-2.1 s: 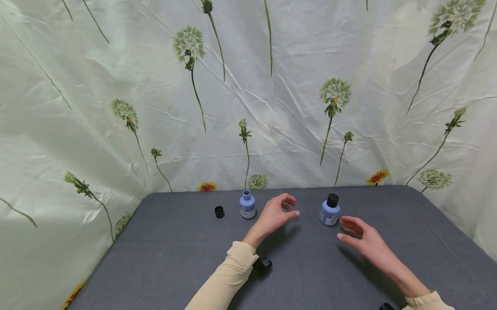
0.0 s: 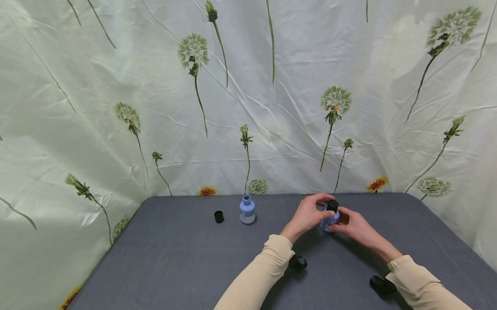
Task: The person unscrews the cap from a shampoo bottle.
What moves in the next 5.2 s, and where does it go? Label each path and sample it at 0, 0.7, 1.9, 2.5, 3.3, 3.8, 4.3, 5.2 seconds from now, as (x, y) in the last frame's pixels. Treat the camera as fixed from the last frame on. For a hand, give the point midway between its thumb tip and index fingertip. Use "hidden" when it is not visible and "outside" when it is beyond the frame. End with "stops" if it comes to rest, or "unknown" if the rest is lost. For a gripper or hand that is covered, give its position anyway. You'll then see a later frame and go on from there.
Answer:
blue shampoo bottle: (330, 220) (330, 220) (323, 217) (310, 215) (292, 212) (284, 214) (275, 217) (279, 234)
black bottle cap: (332, 206) (333, 206) (325, 201) (311, 199) (292, 197) (283, 198) (275, 201) (276, 218)
left hand: (334, 207) (335, 207) (327, 202) (313, 200) (294, 198) (285, 198) (276, 201) (278, 219)
right hand: (326, 218) (326, 220) (320, 215) (306, 213) (288, 212) (279, 212) (271, 216) (273, 233)

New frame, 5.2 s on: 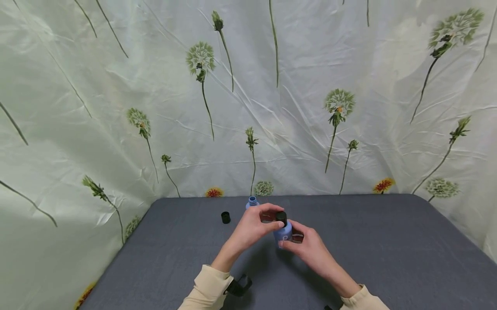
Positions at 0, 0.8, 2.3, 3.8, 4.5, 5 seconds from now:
blue shampoo bottle: (283, 233) (291, 244) (294, 242) (303, 244) stops
black bottle cap: (281, 218) (287, 228) (289, 227) (286, 236) stops
left hand: (283, 219) (290, 230) (293, 228) (286, 239) stops
right hand: (278, 232) (286, 244) (288, 238) (295, 246) stops

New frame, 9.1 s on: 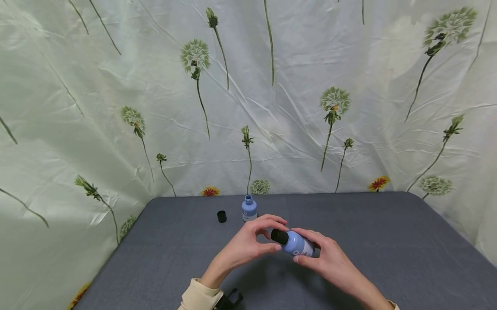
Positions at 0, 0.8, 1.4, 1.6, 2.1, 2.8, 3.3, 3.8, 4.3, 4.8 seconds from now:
black bottle cap: (280, 236) (278, 236) (278, 238) (277, 238) (277, 237) (276, 238) (276, 239) (274, 236) (270, 230) (269, 230)
left hand: (284, 241) (282, 239) (282, 246) (277, 247) (282, 241) (283, 249) (281, 246) (280, 241) (277, 235) (275, 234)

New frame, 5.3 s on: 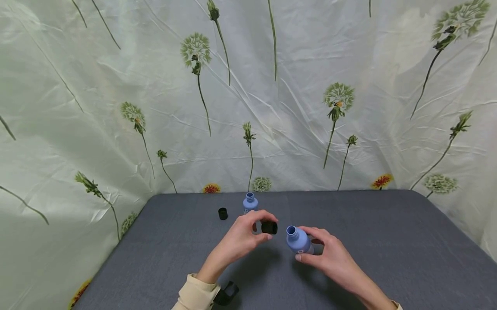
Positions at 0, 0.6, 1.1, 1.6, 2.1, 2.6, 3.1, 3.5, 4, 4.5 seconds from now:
blue shampoo bottle: (299, 241) (302, 237) (304, 235) (309, 230) (316, 224) (326, 223) (328, 218) (329, 213) (332, 210) (333, 210)
black bottle cap: (269, 227) (268, 229) (267, 230) (270, 227) (275, 223) (284, 219) (293, 217) (295, 214) (301, 213) (305, 213)
left hand: (274, 232) (273, 234) (270, 236) (272, 231) (277, 227) (286, 221) (295, 220) (297, 217) (302, 216) (306, 215)
right hand: (294, 243) (297, 238) (298, 237) (304, 230) (311, 225) (323, 221) (325, 217) (326, 213) (329, 211) (330, 210)

